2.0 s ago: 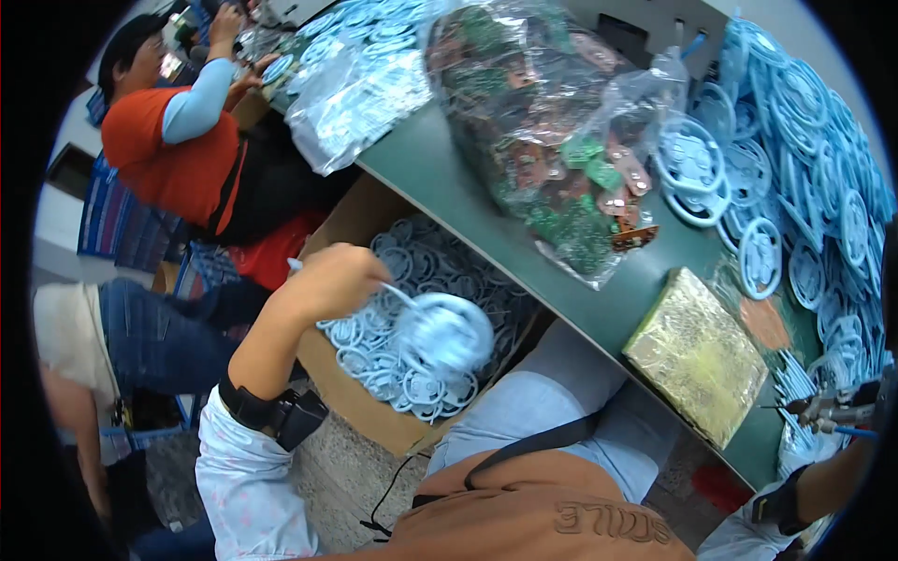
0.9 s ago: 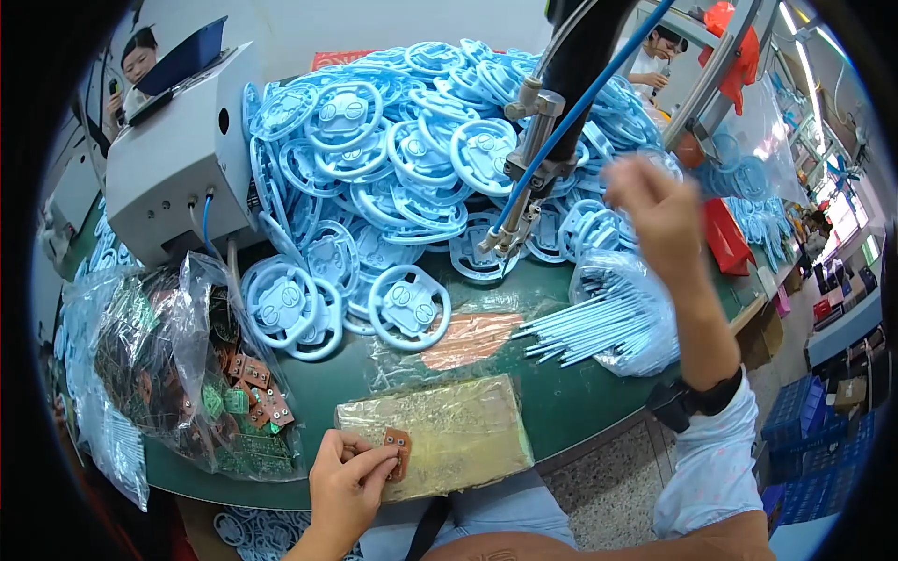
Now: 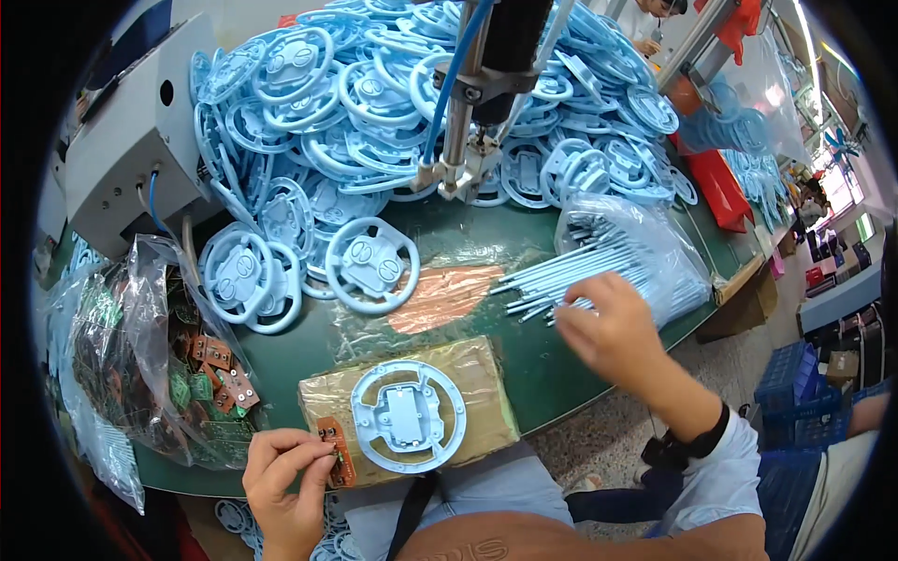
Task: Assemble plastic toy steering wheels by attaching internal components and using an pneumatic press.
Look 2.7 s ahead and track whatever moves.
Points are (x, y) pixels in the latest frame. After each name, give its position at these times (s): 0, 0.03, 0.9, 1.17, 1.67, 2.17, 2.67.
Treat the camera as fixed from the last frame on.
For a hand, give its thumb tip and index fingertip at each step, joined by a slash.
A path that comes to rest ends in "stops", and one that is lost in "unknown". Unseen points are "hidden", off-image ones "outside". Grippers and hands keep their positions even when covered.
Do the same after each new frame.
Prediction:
brown circuit board: (335, 450) (340, 448) (404, 460) (424, 462) (423, 439) (431, 427) (429, 423)
right hand: (557, 354)/(555, 344) (572, 334)/(574, 330) (501, 416)/(493, 406) (491, 413)/(481, 405) stops

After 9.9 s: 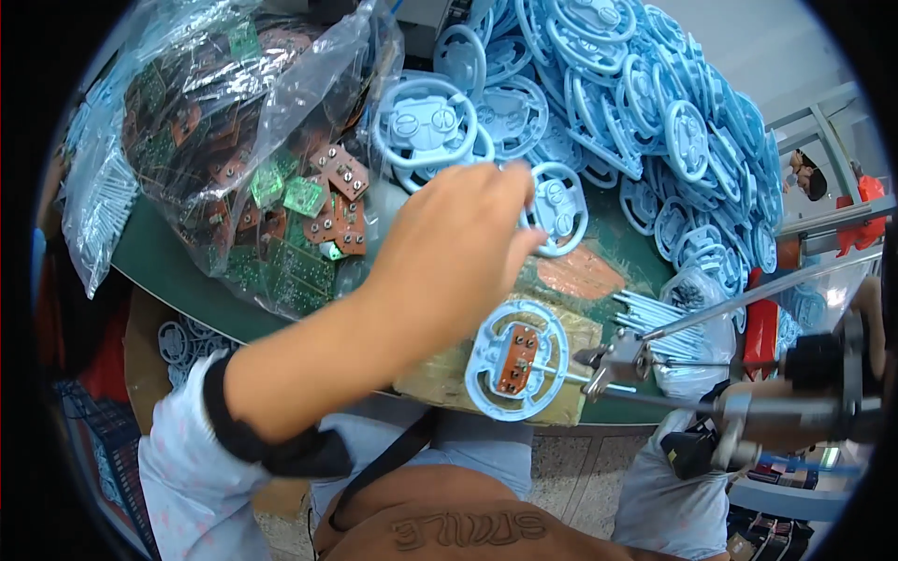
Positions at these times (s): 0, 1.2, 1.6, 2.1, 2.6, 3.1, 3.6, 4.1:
pneumatic screwdriver with blue hose: hidden (794, 146) (794, 146) (794, 146) (794, 146) (794, 146) (789, 178) (730, 407)
blue steering wheel back half: (516, 359) (516, 359) (519, 378) (536, 393) (528, 354) (539, 336) (523, 357) (513, 348)
thin blue plastic rod: (578, 379) (578, 379) (630, 374) (623, 363) (686, 286) (477, 446) (496, 394) (494, 393)
blue steering wheel front cover: (553, 209) (635, 322) (549, 382) (556, 401) (545, 357) (553, 352) (532, 366) (514, 354)
left hand: (533, 263)/(514, 216) (542, 390)/(551, 339) (495, 363)/(503, 343) (512, 403)/(525, 373) (500, 382)/(491, 314) (487, 354)/(514, 276) (468, 400)/(531, 317) (482, 396)/(540, 315)

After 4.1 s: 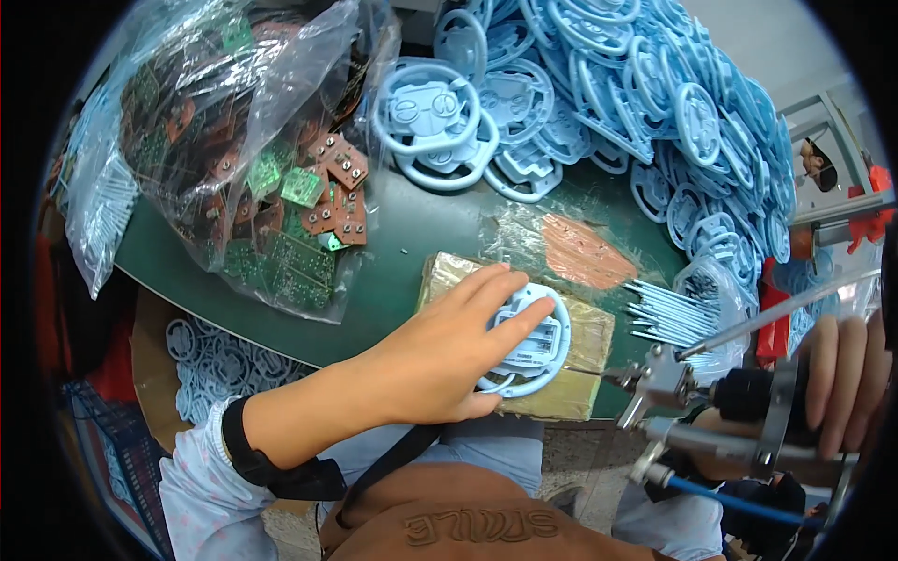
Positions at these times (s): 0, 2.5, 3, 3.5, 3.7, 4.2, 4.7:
pneumatic screwdriver with blue hose: (751, 407) (512, 478) (548, 490) (583, 499) (594, 501) (504, 449) (748, 415)
blue steering wheel back half: (522, 339) (518, 337) (508, 333) (508, 342) (515, 335) (515, 337) (482, 338)
thin blue plastic rod: (502, 386) hidden (436, 468) (445, 461) hidden hidden hidden
blue steering wheel front cover: (522, 345) (521, 342) (511, 338) (512, 347) (518, 340) (517, 343) (482, 344)
left hand: (491, 389)/(551, 305) (490, 383)/(544, 297) (503, 396)/(523, 349) (493, 394)/(531, 288) (490, 390)/(535, 295) (484, 376)/(546, 296) (480, 396)/(537, 373)

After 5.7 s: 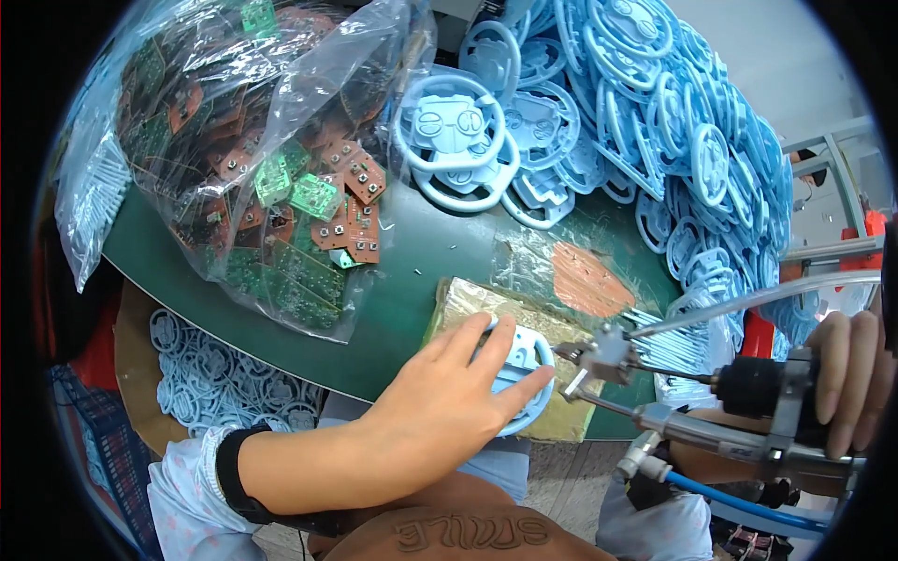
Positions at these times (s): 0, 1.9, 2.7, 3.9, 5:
pneumatic screwdriver with blue hose: (747, 400) (771, 410) (813, 258) (768, 198) (768, 198)
blue steering wheel back half: (502, 374) (490, 351) hidden hidden hidden
blue steering wheel front cover: (502, 380) (490, 355) hidden hidden hidden
brown circuit board: (358, 171) (358, 171) (377, 176) (460, 354) (499, 427)
blue steering wheel back half: hidden hidden hidden (505, 370) (523, 400)
left hand: (480, 419)/(546, 368) (456, 455)/(439, 448) (361, 210)/(374, 187) (431, 365)/(447, 348) (475, 429)/(500, 424)

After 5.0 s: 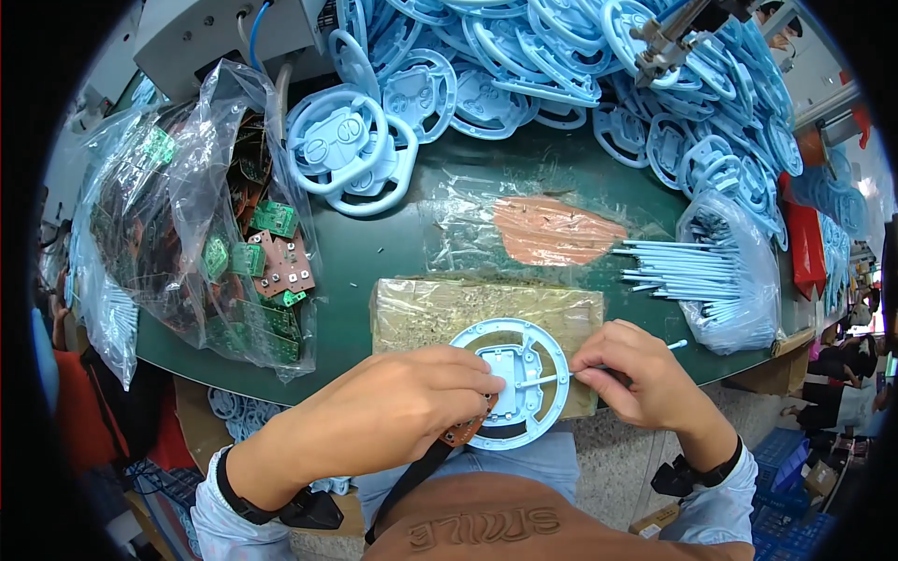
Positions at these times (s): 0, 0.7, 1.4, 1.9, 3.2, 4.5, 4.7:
pneumatic screwdriver with blue hose: (688, 25) (688, 25) (688, 25) (688, 25) (663, 444) (733, 453) hidden
brown circuit board: (469, 419) (476, 417) (499, 386) (498, 385) hidden (490, 380) (492, 378)
thin blue plastic rod: (603, 366) (612, 364) (610, 368) (609, 370) (565, 381) stops
left hand: (451, 424)/(474, 415) (457, 423)/(480, 405) (489, 396)/(502, 380) (475, 406)/(505, 385) (507, 419)/(527, 380) (485, 452)/(483, 387) (485, 452)/(484, 389)

